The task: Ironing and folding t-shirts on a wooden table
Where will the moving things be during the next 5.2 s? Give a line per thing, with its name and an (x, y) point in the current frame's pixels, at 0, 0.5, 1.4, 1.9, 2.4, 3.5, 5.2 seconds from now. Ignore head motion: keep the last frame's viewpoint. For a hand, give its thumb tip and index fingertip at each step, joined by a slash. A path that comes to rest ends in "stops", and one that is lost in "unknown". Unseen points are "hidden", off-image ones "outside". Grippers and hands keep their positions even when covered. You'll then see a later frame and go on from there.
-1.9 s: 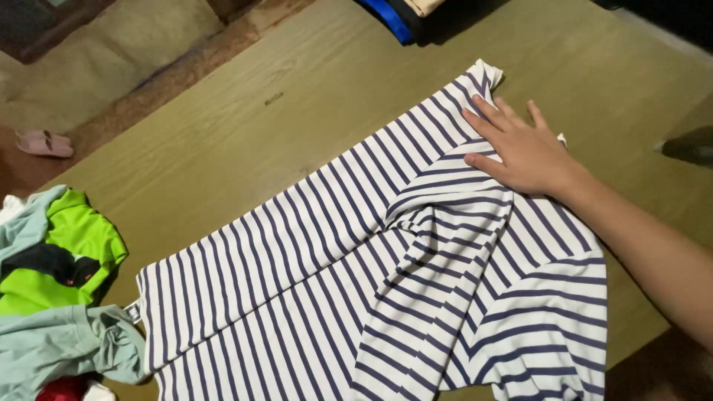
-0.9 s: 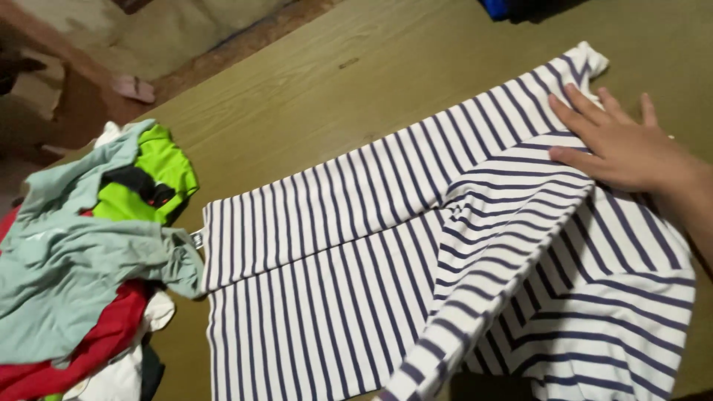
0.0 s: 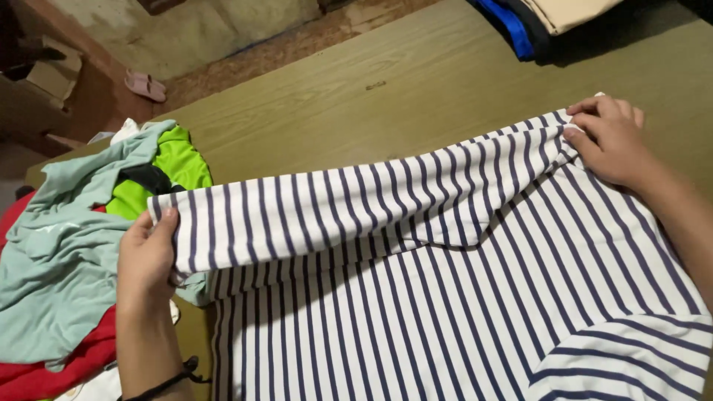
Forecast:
navy and white striped shirt: (435, 267) (443, 269) (444, 260) (442, 254) (433, 261) (439, 261) (420, 270)
left hand: (179, 215)/(186, 210) (220, 235)/(221, 245) (165, 155)/(178, 162) (227, 229)/(226, 241) (219, 239)/(220, 248) (237, 224)/(233, 225) (284, 239)/(261, 216)
right hand: (565, 134)/(564, 132) (519, 179)/(535, 172) (461, 233)/(441, 209) (501, 239)/(503, 231) (524, 157)/(534, 157) (506, 134)/(518, 130) unknown

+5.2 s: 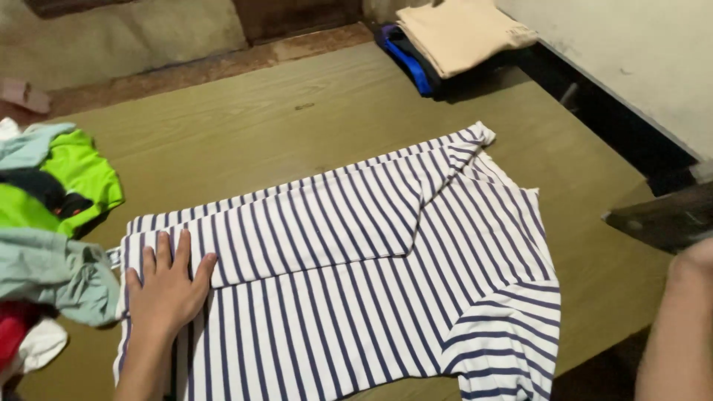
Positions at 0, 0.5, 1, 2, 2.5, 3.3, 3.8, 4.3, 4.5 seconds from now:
grey electric iron: hidden (452, 209) (296, 222) (218, 246) (191, 253) (214, 248) (376, 191) (355, 201) (341, 183)
left hand: (209, 252)/(181, 230) (153, 294)/(120, 276) (147, 299)/(119, 282) (148, 296)/(120, 275) (133, 301)/(118, 276) (139, 305)/(120, 279) (132, 307)/(115, 281) stops

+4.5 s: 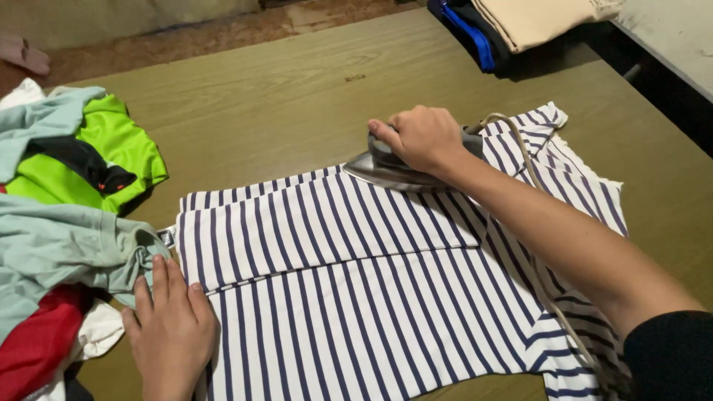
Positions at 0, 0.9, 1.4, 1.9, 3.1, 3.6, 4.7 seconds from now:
grey electric iron: (410, 162) (332, 197) (288, 215) (312, 234) (527, 161) (520, 191) (327, 240)
left hand: (193, 286)/(169, 261) (206, 282)/(191, 255) (215, 278)/(187, 247) (224, 279)/(184, 254) (216, 274)/(178, 253) (218, 276)/(180, 251) (219, 288)/(179, 250)
right hand: (368, 126)/(394, 144) (281, 175)/(325, 181) (223, 191)/(276, 197) (254, 213)/(302, 218) (513, 102)/(545, 141) (513, 124)/(533, 168) (271, 213)/(318, 218)

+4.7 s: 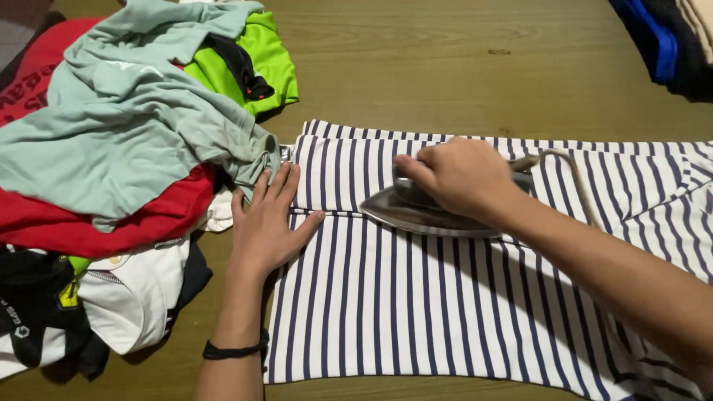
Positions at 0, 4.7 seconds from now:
navy and white striped shirt: (490, 256) (585, 234)
left hand: (323, 212)/(297, 168) (292, 185)/(291, 189)
right hand: (397, 158)/(431, 180) outside

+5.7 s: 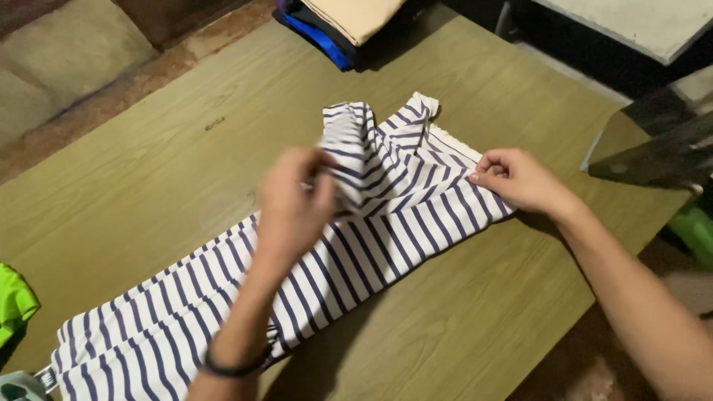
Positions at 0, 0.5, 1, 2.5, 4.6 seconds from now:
navy and white striped shirt: (306, 256) (294, 261) (285, 256) (284, 274) (296, 265)
left hand: (318, 178)/(325, 171) (9, 395)/(28, 380) (72, 389)/(51, 369) (63, 382)/(41, 369) outside/(47, 394)
right hand: (476, 180)/(476, 180) (472, 188)/(465, 177) (479, 177)/(468, 172) (398, 175)/(402, 181) (418, 192)/(442, 204)

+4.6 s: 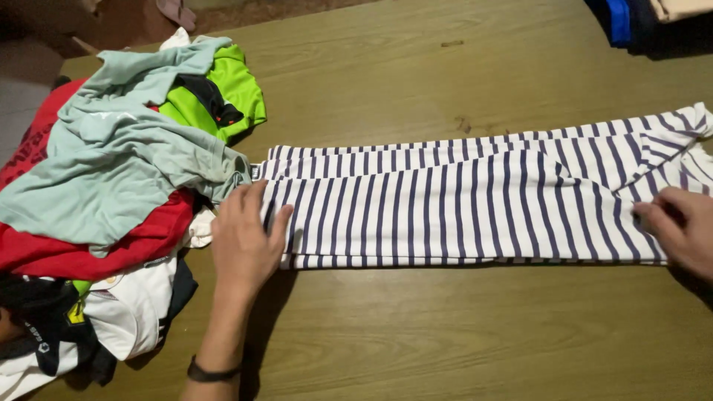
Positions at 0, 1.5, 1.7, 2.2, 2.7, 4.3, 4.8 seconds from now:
navy and white striped shirt: (479, 203) (439, 206) (436, 202) (447, 198) (447, 201) (504, 185) (504, 185)
left hand: (290, 211)/(264, 185) (547, 257)/(547, 248) (557, 259)/(551, 259) (565, 243)/(557, 235) (546, 146)/(525, 151) unknown
right hand: (631, 208)/(648, 234) (530, 149)/(524, 158) (530, 144)/(540, 151) (542, 139)/(555, 147) (667, 241)/(692, 246) (654, 255)/(696, 206) outside

